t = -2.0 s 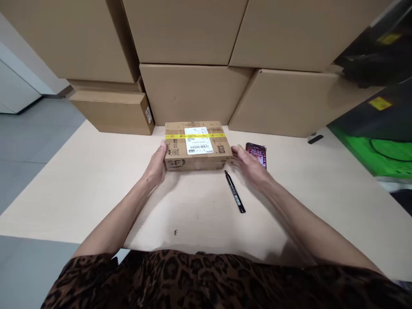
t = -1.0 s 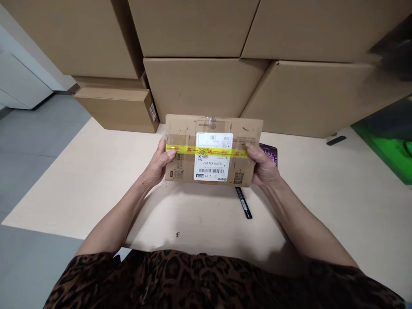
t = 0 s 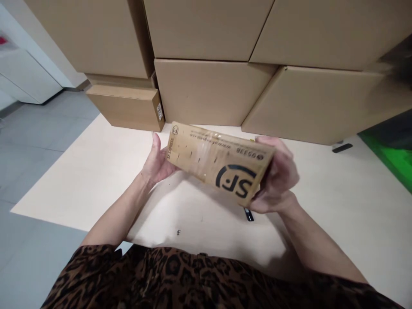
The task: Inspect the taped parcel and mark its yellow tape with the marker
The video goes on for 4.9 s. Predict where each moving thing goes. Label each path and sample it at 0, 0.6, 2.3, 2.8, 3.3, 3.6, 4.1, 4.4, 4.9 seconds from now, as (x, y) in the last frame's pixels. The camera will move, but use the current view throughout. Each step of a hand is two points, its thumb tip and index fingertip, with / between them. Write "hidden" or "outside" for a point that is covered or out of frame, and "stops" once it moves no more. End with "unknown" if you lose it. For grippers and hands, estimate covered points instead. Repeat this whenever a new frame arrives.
cardboard parcel with yellow tape: (218, 163) (210, 157) (222, 178) (224, 162) (218, 160) (215, 137) (220, 152) (212, 139) (216, 152)
left hand: (154, 132)/(190, 141) (163, 136)/(171, 136) (199, 206)/(190, 138) unknown
right hand: (230, 195)/(265, 154) (215, 195)/(216, 187) (230, 200)/(267, 138) (233, 195)/(285, 127) unknown

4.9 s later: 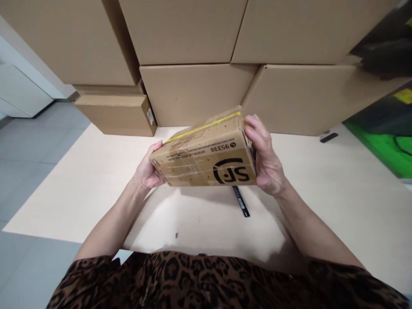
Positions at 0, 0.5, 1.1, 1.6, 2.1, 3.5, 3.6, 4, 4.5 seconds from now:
cardboard parcel with yellow tape: (206, 153) (210, 158) (215, 161) (209, 148) (210, 144) (197, 140) (192, 143) (204, 156) (204, 154)
left hand: (162, 141)/(174, 150) (155, 158)/(167, 125) (192, 203)/(171, 134) (201, 184)/(166, 133) (203, 180)/(166, 133) unknown
right hand: (258, 190)/(246, 131) (261, 132)/(236, 129) (254, 118)/(234, 130) (188, 196)/(184, 148) (169, 212)/(168, 155) (232, 137)/(226, 129) (229, 134)/(224, 133) (237, 133)/(232, 136) (220, 149)/(230, 119)

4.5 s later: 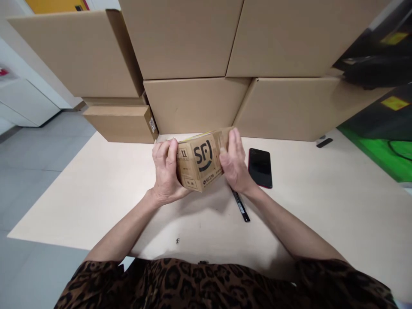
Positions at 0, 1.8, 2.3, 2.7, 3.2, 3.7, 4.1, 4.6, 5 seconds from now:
cardboard parcel with yellow tape: (203, 160) (211, 143) (199, 155) (193, 149) (203, 152) (207, 153) (214, 146) (205, 153) (203, 154)
left hand: (204, 185)/(175, 142) (180, 171)/(172, 137) (179, 159)/(163, 136) (176, 158)/(155, 137) (180, 159)/(163, 138) (172, 153)/(168, 137) (192, 170)/(177, 140) (210, 191)/(194, 149) (221, 206)/(217, 163)

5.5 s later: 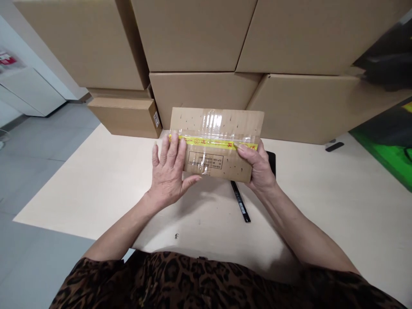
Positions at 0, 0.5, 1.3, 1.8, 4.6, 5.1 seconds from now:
cardboard parcel with yellow tape: (216, 143) (209, 149) (214, 144) (210, 148) (208, 163) (208, 149)
left hand: (203, 184)/(185, 139) (217, 199)/(207, 150) (200, 180)/(176, 135) (201, 179)/(193, 144) (172, 186)/(187, 181) (172, 190)/(163, 115)
right hand: (236, 147)/(241, 135) (229, 152)/(235, 137) (233, 147)/(239, 136) (230, 149)/(237, 139) unknown

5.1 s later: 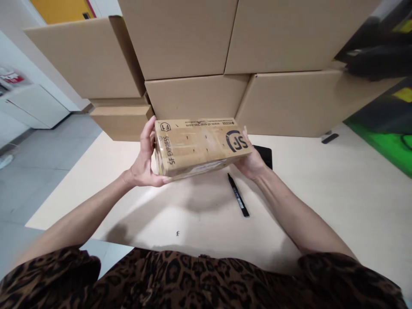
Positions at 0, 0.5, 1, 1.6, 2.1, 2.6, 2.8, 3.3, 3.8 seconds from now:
cardboard parcel with yellow tape: (202, 148) (208, 162) (190, 140) (216, 137) (210, 168) (178, 145) (179, 144) (190, 156) (199, 157)
left hand: (170, 188)/(158, 119) (174, 161)/(183, 142) (157, 141)/(167, 138) (151, 150)/(181, 142) (181, 170)/(191, 156) (162, 153)/(163, 141) (163, 155)/(165, 143) (146, 150)/(148, 140) (157, 156)/(168, 144)
right hand: (242, 128)/(221, 134) (249, 124)/(224, 121) (221, 146)/(218, 132) (234, 141)/(224, 131) (220, 154)/(216, 131) (205, 171)/(203, 144) (208, 168)/(206, 143) (221, 165)/(212, 141) (229, 142)/(218, 138)

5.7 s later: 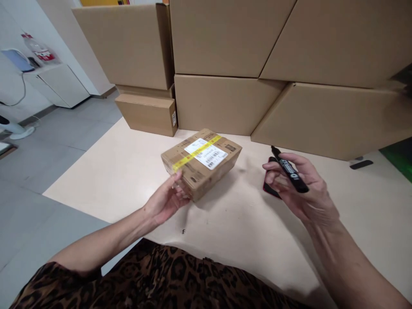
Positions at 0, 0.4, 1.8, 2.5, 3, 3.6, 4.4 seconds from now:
cardboard parcel with yellow tape: (202, 161) (228, 168) (209, 156) (216, 154) stops
black marker pen: (289, 170) (287, 166) (253, 131) (297, 162) (280, 159) (276, 176) (249, 194)
left hand: (184, 171)/(186, 179) (183, 189)/(183, 174) (188, 164)/(176, 154) (204, 175)/(203, 152) stops
right hand: (277, 176)/(279, 157) (275, 158)/(274, 156) (245, 128)/(248, 120) (267, 150)/(268, 159) (248, 152)/(255, 161) (261, 167)/(255, 164) (264, 178)/(291, 166)

